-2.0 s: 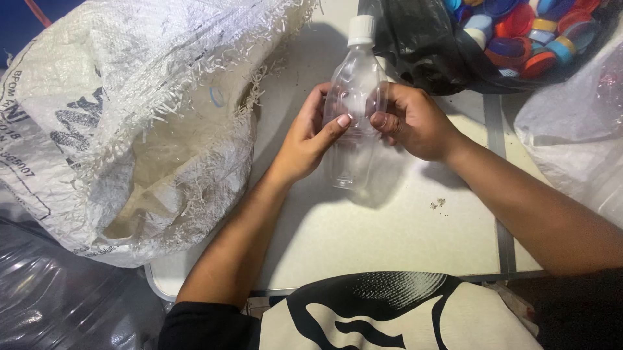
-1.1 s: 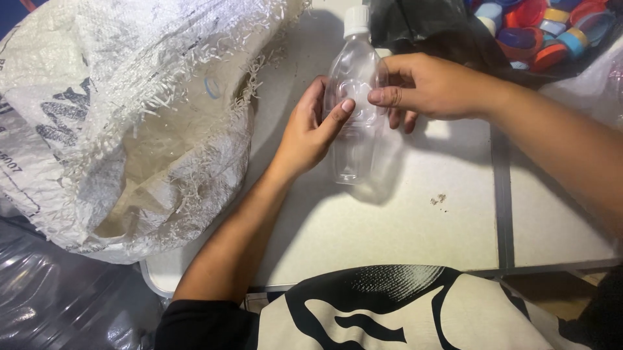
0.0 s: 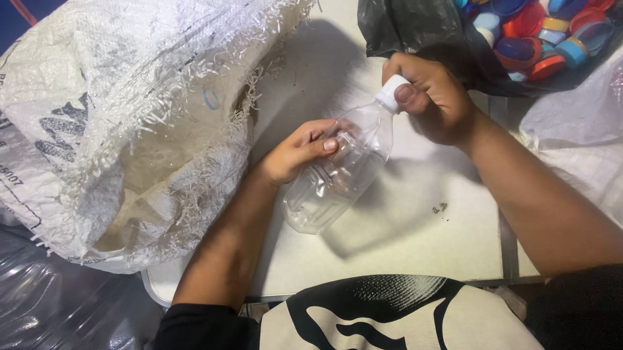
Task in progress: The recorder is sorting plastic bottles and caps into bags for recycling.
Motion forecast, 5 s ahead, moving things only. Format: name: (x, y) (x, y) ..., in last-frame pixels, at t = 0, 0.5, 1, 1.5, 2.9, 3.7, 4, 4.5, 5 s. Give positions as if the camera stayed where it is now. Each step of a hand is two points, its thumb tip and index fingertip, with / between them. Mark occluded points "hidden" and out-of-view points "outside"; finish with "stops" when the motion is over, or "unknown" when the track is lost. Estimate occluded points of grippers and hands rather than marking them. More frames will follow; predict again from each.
clear plastic bottle with white neck: (341, 165) (336, 154) (333, 157) (337, 145) (346, 140) (368, 108) (342, 134) (193, 145) hidden
white bottle cap: (395, 88) (387, 73) (391, 75) (417, 164) (457, 174) hidden hidden hidden hidden
white woven sack: (136, 136) (136, 136) (136, 136) (136, 136) (136, 136) (136, 136) (136, 136) (126, 162) (138, 150)
left hand: (333, 144)/(359, 134) (326, 131)/(356, 122) (326, 133)/(354, 123) (322, 128)/(347, 112) (332, 126)/(356, 107) (345, 110)/(354, 76) (336, 172)/(338, 166) (95, 239)/(72, 227) outside
right hand: (403, 87)/(403, 102) (406, 85)/(391, 71) (412, 82)/(415, 69) (436, 62)/(406, 40) (431, 184)/(432, 158) (384, 163)/(381, 83) (381, 162)/(356, 95) (232, 147)/(194, 115) (133, 153)/(77, 149)

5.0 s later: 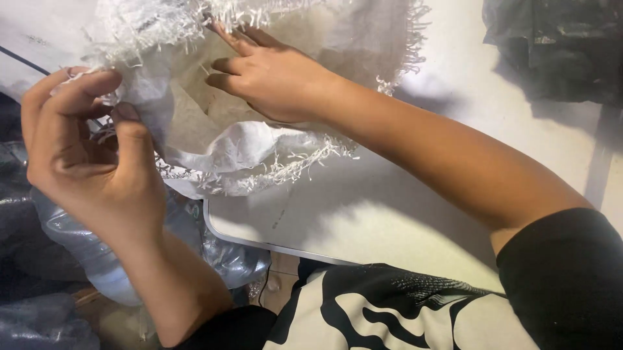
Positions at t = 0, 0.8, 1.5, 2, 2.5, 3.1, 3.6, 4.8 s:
white woven sack: (248, 87) (279, 79) stops
square clear bottle with white neck: hidden hidden hidden (461, 130) (456, 164) (439, 188) (434, 188) (431, 171)
white bottle cap: hidden hidden hidden (517, 54) (527, 121) (524, 149) (542, 147) (541, 125)
left hand: (122, 136)/(119, 99) (484, 183)/(503, 170) (459, 143)/(482, 132) (457, 148)/(454, 102) (454, 188)/(470, 138) (436, 199)/(462, 164) (424, 176)/(462, 176) (412, 144)/(451, 172)
right hand: (246, 88)/(207, 71) (607, 154)/(614, 148) outside (503, 132)/(506, 117) (567, 124)/(527, 133) (538, 131)/(537, 155) (561, 136)/(546, 153) (555, 159)/(561, 139)

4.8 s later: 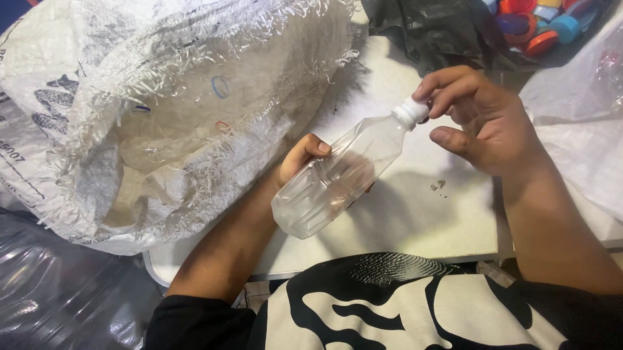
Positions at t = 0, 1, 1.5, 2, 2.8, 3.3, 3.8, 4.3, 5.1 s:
white woven sack: (170, 117) (170, 117) (170, 117) (163, 134) (117, 134) (147, 128) (131, 125) (167, 133) (167, 133)
square clear bottle with white neck: (343, 173) (363, 151) (374, 113) (232, 126) hidden hidden hidden hidden hidden
left hand: (321, 148)/(367, 163) (337, 145)/(380, 142) (361, 157)/(355, 104) (107, 215)/(73, 204) (45, 246)/outside (93, 218)/(40, 194) (98, 215)/(40, 192) (382, 177)/(397, 165) (418, 171)/(444, 143)
right hand: (437, 136)/(436, 117) (588, 19)/outside (406, 183)/(414, 109) (283, 163)/(264, 91) (115, 168)/(63, 166) (177, 146)/(165, 77) (162, 142)/(109, 97) (423, 136)/(415, 121) (445, 148)/(439, 124)

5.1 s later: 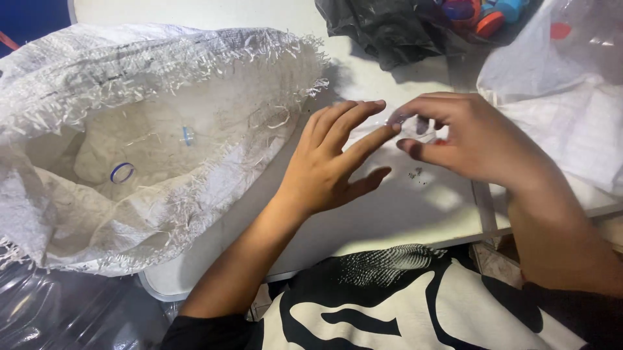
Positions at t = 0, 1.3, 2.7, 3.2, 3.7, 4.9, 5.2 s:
small clear bottle with red ring: hidden (369, 114) (348, 125) (346, 113) (300, 158) (99, 162) (99, 162)
left hand: (380, 167)/(393, 136) (363, 139)/(356, 134) (332, 138)/(350, 117) (342, 136)/(343, 110) (332, 132)/(331, 110) (338, 128)/(341, 127) (339, 128)/(341, 127)
right hand: (411, 139)/(403, 116) (364, 108)/(375, 118) unknown

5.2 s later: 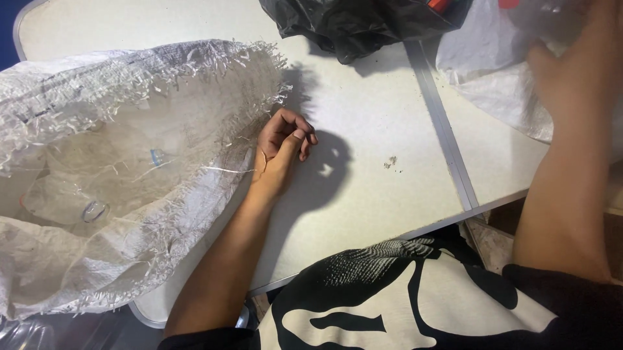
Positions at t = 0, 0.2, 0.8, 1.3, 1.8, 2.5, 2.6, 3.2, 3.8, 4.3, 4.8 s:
crumpled clear bottle with red ring: hidden hidden (525, 1) outside (475, 85) (318, 138) (317, 139) (317, 145) (310, 143) (311, 143) (304, 140)
red bottle cap: hidden hidden hidden outside hidden hidden hidden hidden (317, 109) (315, 95) hidden
left hand: (301, 130)/(303, 129) (301, 131)/(304, 129) (303, 134)/(307, 133) (305, 133)/(309, 132) (297, 135)/(301, 131) (319, 161)/(302, 121) (319, 162)/(303, 122) (318, 171)/(312, 135) (305, 162)/(315, 135) (301, 152)/(311, 128) (294, 157)/(294, 119)
right hand: (543, 55)/(575, 12) (535, 36)/(549, 5) (522, 39)/(538, 4) (549, 19)/outside (511, 44)/(527, 32) (311, 102)/(322, 101) (312, 103)/(332, 100) (316, 117)/(344, 113) (321, 113)/(323, 113) (325, 104)/(307, 98) outside

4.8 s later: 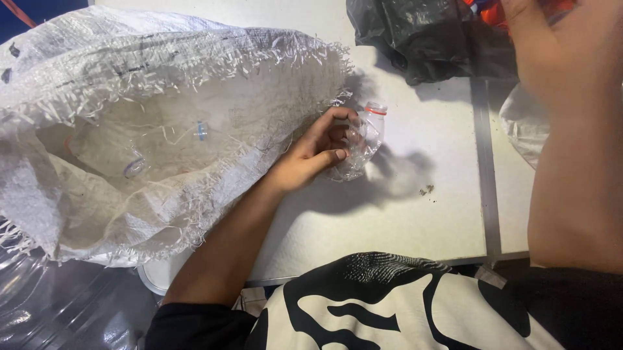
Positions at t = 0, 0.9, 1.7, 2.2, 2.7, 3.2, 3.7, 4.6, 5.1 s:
crumpled clear bottle with red ring: (357, 144) (395, 144) (424, 125) (440, 93) (381, 88) (218, 117) (127, 130) hidden hidden
left hand: (343, 157)/(355, 122) (382, 178)/(395, 156) (381, 177)/(380, 122) (383, 161)/(379, 147) (373, 145)/(363, 129) (393, 188)/(389, 175) (393, 184)/(386, 173) (375, 167)/(385, 155) (377, 171)/(386, 157)
right hand: (512, 35)/(524, 17) (376, 155)/(371, 139) (428, 123)/(403, 118) (436, 79)/(416, 92) (383, 137)/(377, 106) (270, 131)/(254, 98) (188, 118)/(161, 82) (606, 140)/(606, 134) outside

